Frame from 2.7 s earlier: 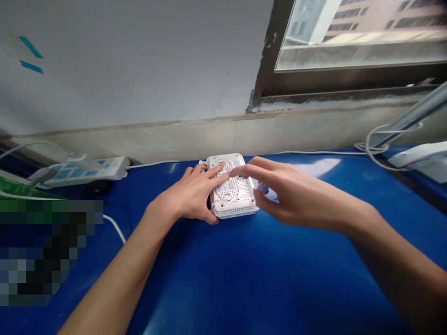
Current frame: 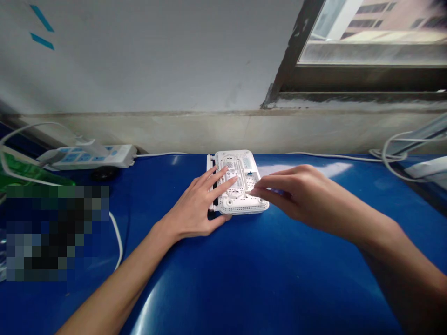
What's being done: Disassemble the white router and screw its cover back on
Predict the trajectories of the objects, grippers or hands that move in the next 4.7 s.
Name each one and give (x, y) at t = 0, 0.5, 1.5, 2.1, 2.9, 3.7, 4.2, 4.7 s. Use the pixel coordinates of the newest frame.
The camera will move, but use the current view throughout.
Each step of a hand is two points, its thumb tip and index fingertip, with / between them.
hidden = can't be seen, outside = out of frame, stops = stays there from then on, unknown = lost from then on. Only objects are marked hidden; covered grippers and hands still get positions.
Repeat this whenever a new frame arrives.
purple-handled screwdriver: (275, 191) (276, 190) (281, 181) (281, 183) (276, 180) (276, 182) (282, 183) (281, 184)
right hand: (257, 192)/(253, 197) (260, 192)/(248, 188) (260, 184)/(252, 184) (264, 186)/(249, 177) (267, 188)/(242, 166) (262, 188)/(243, 177) (271, 184)/(245, 174) (276, 188)/(245, 175)

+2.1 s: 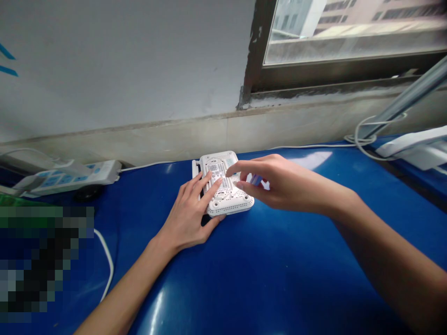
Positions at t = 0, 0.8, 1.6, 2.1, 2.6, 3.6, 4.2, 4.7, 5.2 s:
right hand: (241, 185)/(227, 178) (245, 186)/(219, 168) (240, 186)/(222, 179) (248, 182)/(223, 175) (253, 185)/(223, 176) (247, 184)/(223, 171) (244, 185)/(227, 176) (247, 187)/(226, 181) (245, 191)/(226, 179)

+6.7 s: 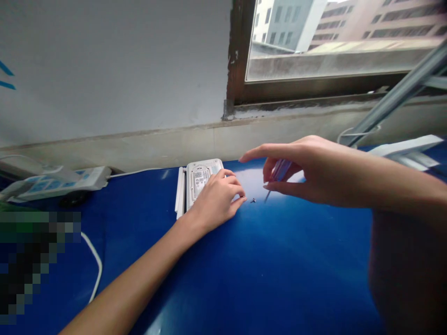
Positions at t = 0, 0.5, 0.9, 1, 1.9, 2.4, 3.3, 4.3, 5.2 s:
white router body: (191, 195) (191, 195) (191, 195) (191, 195) (206, 219) (202, 223) (197, 234) (189, 270) outside
white router cover: (203, 181) (203, 181) (203, 181) (203, 181) (208, 204) (201, 209) (200, 224) (199, 275) hidden
purple-handled screwdriver: (278, 173) hidden hidden hidden (251, 190) (245, 198) (247, 194) (245, 189) (244, 221)
left hand: (248, 198)/(247, 200) (257, 197)/(256, 198) (253, 203)/(262, 198) (251, 201)/(258, 195) (194, 233)/(218, 178) (186, 239)/(214, 181) (187, 246)/(216, 187) (207, 259)/(220, 192) (211, 228)/(215, 207)

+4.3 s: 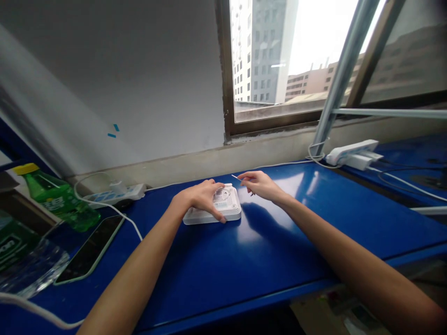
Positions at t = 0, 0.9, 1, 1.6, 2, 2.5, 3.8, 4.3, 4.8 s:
white router cover: (220, 201) (211, 201) (211, 201) (211, 201) (211, 201) (211, 201) (215, 197) stops
purple-handled screwdriver: (244, 181) (243, 189) (241, 190) (243, 187) (240, 182) (240, 186) (258, 185) (262, 190) (262, 189)
left hand: (224, 223)/(228, 185) (223, 193)/(225, 185) (223, 196)/(225, 194) (198, 178)/(199, 179) (206, 179)/(211, 175) (213, 194)/(219, 192) (214, 200)/(209, 186) (216, 220)/(214, 187) (215, 221)/(214, 188)
right hand: (243, 182)/(237, 179) (233, 193)/(233, 193) (231, 197)/(229, 195) (232, 190)/(234, 188) (232, 187)/(229, 180) (232, 190)/(229, 187) (251, 191)/(247, 191) (257, 196)/(251, 196) (256, 198)/(251, 198)

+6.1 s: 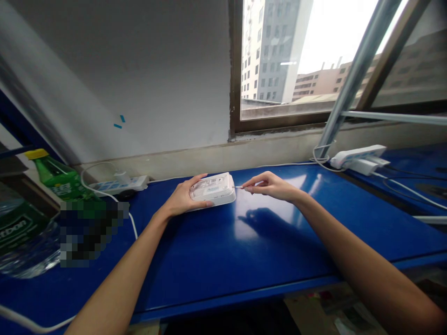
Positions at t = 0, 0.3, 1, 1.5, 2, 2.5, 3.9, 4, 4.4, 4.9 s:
white router body: (215, 198) (217, 209) (212, 216) (211, 215) (209, 202) (211, 212) stops
white router cover: (212, 188) (212, 194) (209, 200) (209, 200) (206, 191) (214, 193) (211, 195) stops
purple-handled screwdriver: (254, 186) (256, 193) (252, 190) (251, 193) (248, 185) (251, 187) (243, 194) (238, 193) (233, 194) (230, 205)
left hand: (212, 204)/(208, 175) (209, 216)/(211, 182) (201, 222)/(209, 184) (203, 223)/(210, 186) (205, 210)/(206, 180) (209, 186)/(201, 176) (207, 220)/(209, 184) (207, 220)/(208, 184) (205, 218)/(206, 184) (208, 216)/(207, 183)
right hand: (246, 190)/(241, 190) (249, 199)/(245, 200) (247, 197)/(242, 197) (244, 198)/(239, 198) (239, 188)/(235, 187) (240, 192)/(237, 189) (241, 202)/(233, 205) (239, 199)/(232, 204) (233, 200)/(229, 204) (222, 206)/(220, 207)

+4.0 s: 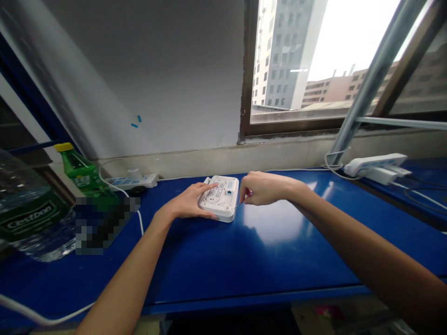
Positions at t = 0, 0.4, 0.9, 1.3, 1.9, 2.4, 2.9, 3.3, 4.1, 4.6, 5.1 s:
white router body: (219, 213) (217, 212) (217, 212) (220, 210) (220, 211) (210, 210) stops
white router cover: (220, 195) (218, 194) (218, 193) (220, 194) (219, 195) (218, 195) (210, 180) (192, 167) (194, 183) (195, 187) (196, 187)
purple-handled screwdriver: (247, 195) (243, 196) (239, 207) (249, 197) (248, 196) (250, 202) (252, 212) stops
left hand: (215, 220)/(217, 185) (214, 218)/(215, 185) (217, 216)/(216, 183) (215, 217)/(220, 184) (213, 214)/(213, 174) (209, 213)/(210, 168) (205, 186)/(202, 168) (185, 165)/(182, 163) (186, 176)/(184, 172) (189, 173)/(186, 175) (190, 172)/(186, 175)
right hand: (249, 201)/(241, 206) (242, 202)/(239, 206) (231, 207)/(229, 208) (242, 206)/(247, 208) (248, 197)/(244, 193) (242, 212)/(228, 182) (231, 191)/(224, 178) (226, 186)/(228, 166) (207, 178)/(209, 179) stops

